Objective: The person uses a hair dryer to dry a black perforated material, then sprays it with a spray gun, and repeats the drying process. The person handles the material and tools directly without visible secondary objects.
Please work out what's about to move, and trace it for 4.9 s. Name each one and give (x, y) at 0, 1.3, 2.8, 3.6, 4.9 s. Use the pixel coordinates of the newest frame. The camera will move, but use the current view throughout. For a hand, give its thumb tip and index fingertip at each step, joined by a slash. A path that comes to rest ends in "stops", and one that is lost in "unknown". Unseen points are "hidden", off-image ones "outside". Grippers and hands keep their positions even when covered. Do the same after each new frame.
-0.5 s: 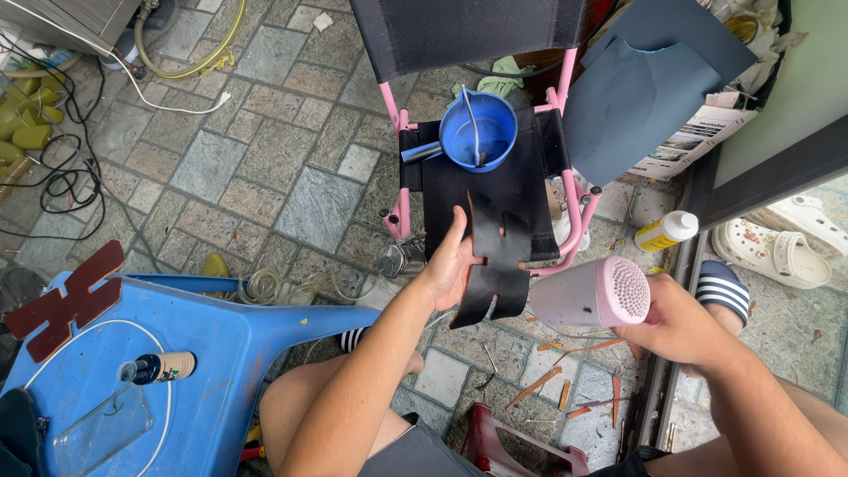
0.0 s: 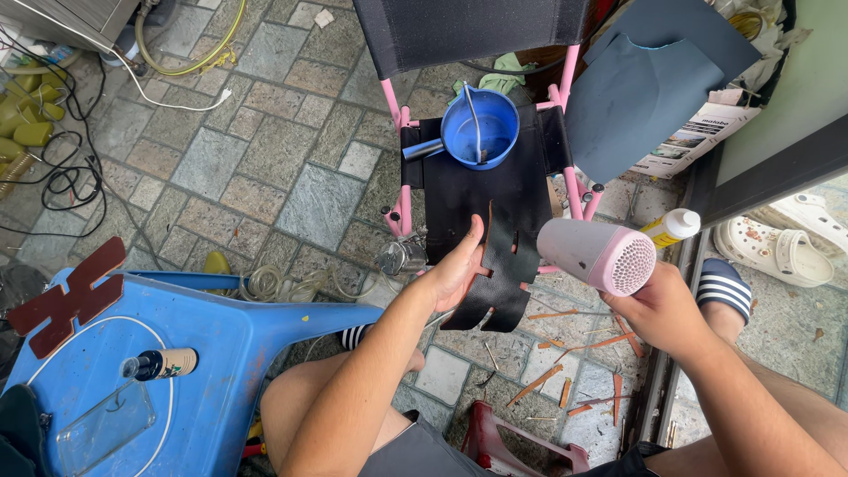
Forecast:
black slotted leather piece: (504, 269) (499, 271) (497, 250) (491, 254) (499, 274)
pink hair dryer: (603, 257) (571, 300) (592, 287) (540, 313) (568, 288)
left hand: (474, 216)/(516, 238) (480, 223)/(518, 241) (498, 257)/(504, 231) (466, 209)/(504, 222) (478, 218)/(520, 249)
right hand: (605, 294)/(605, 280) (593, 326)/(591, 311) (608, 313)/(608, 292) (562, 338)/(559, 302) (580, 328)/(578, 309)

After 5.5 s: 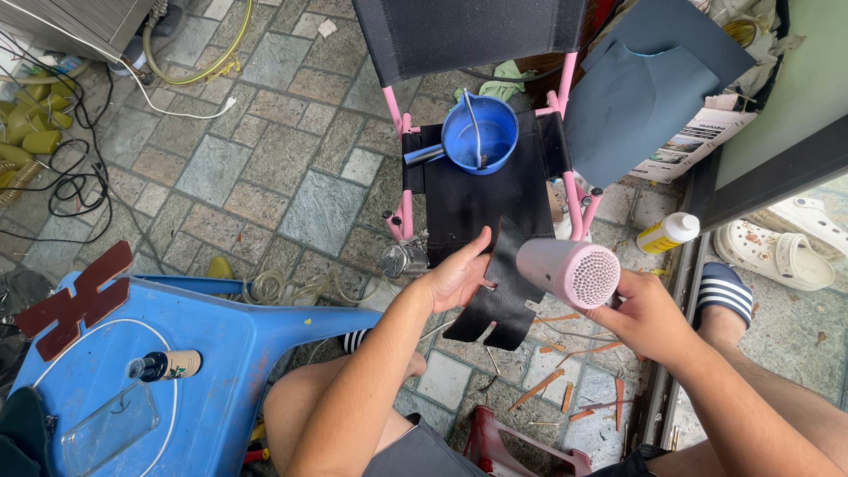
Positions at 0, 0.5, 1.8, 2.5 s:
pink hair dryer: (572, 273) (560, 284) (560, 290) (542, 307)
right hand: (583, 307)/(587, 290) (574, 320)/(576, 301) (574, 327)/(573, 314) (559, 340)/(557, 329)

